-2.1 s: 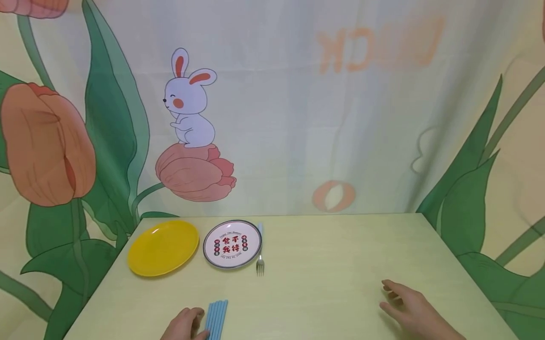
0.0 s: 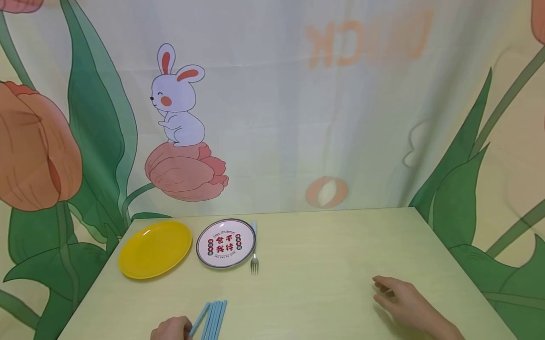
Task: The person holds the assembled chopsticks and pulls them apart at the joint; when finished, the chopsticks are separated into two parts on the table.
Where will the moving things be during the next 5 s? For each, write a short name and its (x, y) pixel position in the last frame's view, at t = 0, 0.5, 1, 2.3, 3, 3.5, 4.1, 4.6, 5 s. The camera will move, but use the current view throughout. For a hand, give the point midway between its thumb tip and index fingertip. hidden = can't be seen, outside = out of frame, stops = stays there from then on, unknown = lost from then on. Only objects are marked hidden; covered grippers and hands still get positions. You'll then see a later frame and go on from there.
light blue chopstick, thick half: hidden (207, 307) (215, 299) (250, 290) (262, 288) (267, 289) (274, 288) (278, 287) (280, 290)
right hand: (364, 279) (359, 276) (356, 273) (333, 265) (323, 263) (314, 263) (303, 265) (295, 268) (291, 272)

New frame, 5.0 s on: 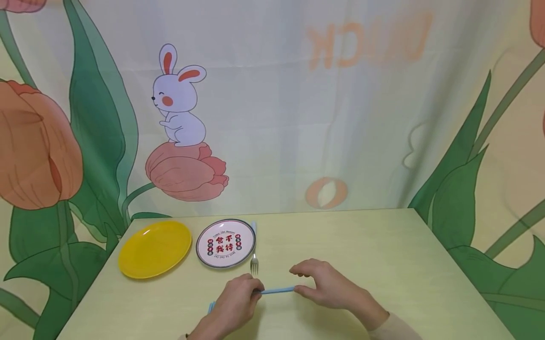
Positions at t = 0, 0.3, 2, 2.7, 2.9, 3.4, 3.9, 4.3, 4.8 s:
light blue chopstick, thick half: (280, 290) (284, 290) (310, 274) (317, 278) (320, 281) (322, 291) (326, 300) (327, 306) (328, 313)
light blue chopstick, thin half: hidden hidden (240, 276) (246, 285) (249, 288) (255, 293) (259, 294) (260, 296) (262, 298)
left hand: (263, 284) (266, 283) (243, 271) (252, 277) (255, 279) (261, 284) (264, 285) stops
right hand: (291, 272) (288, 275) (308, 269) (310, 272) (313, 275) (316, 283) (319, 290) (320, 296) (321, 302)

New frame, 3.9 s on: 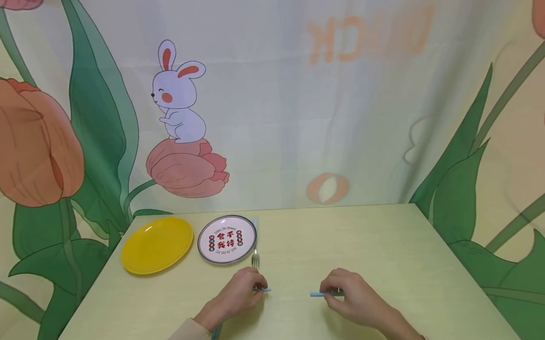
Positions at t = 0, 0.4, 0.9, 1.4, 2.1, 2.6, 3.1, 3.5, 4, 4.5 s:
light blue chopstick, thick half: (326, 295) (327, 301) (329, 307) (330, 313) (330, 319) (329, 320) (329, 320) (327, 322) stops
left hand: (265, 280) (266, 282) (267, 283) (268, 284) (266, 284) (266, 284) (266, 281) (263, 284) (257, 292) (253, 303)
right hand: (320, 285) (320, 291) (321, 297) (322, 302) (321, 308) (321, 309) (321, 309) (320, 310) stops

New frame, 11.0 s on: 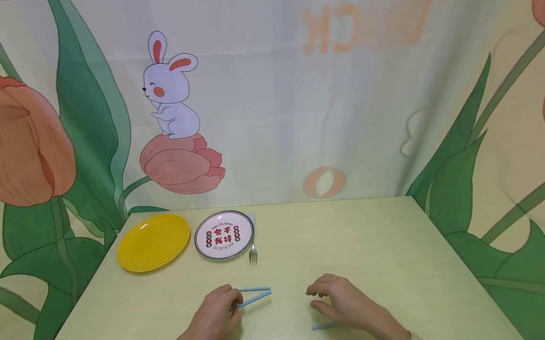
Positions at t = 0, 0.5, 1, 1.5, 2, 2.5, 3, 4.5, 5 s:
light blue chopstick, thick half: (256, 297) (266, 294) (278, 286) (288, 282) (293, 279) (296, 279) (295, 280) (288, 273) (289, 272)
left hand: (243, 297) (253, 289) (263, 281) (272, 275) (278, 270) (282, 269) (282, 271) (271, 267) (271, 266)
right hand: (306, 290) (301, 284) (296, 279) (293, 275) (290, 271) (291, 273) (294, 272) (287, 265) (287, 263)

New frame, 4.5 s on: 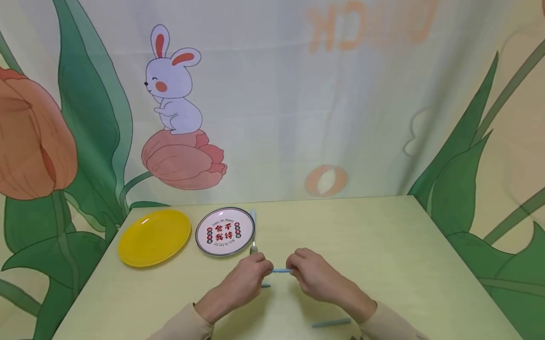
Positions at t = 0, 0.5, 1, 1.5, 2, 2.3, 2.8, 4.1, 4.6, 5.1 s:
light blue chopstick, thick half: (289, 271) (289, 269) (340, 245) (341, 251) (339, 254) (336, 259) (336, 268) (325, 301) (324, 313) (323, 317)
light blue chopstick, thin half: (273, 271) (276, 269) (216, 258) (217, 260) (219, 262) (224, 263) (230, 263) (249, 266) (257, 271) (259, 276)
left hand: (271, 264) (272, 263) (217, 253) (221, 255) (225, 255) (229, 256) (235, 257) (254, 258) (260, 262) (260, 267)
right hand: (288, 263) (288, 261) (338, 241) (335, 247) (332, 249) (329, 254) (326, 262) (317, 293) (316, 303) (316, 305)

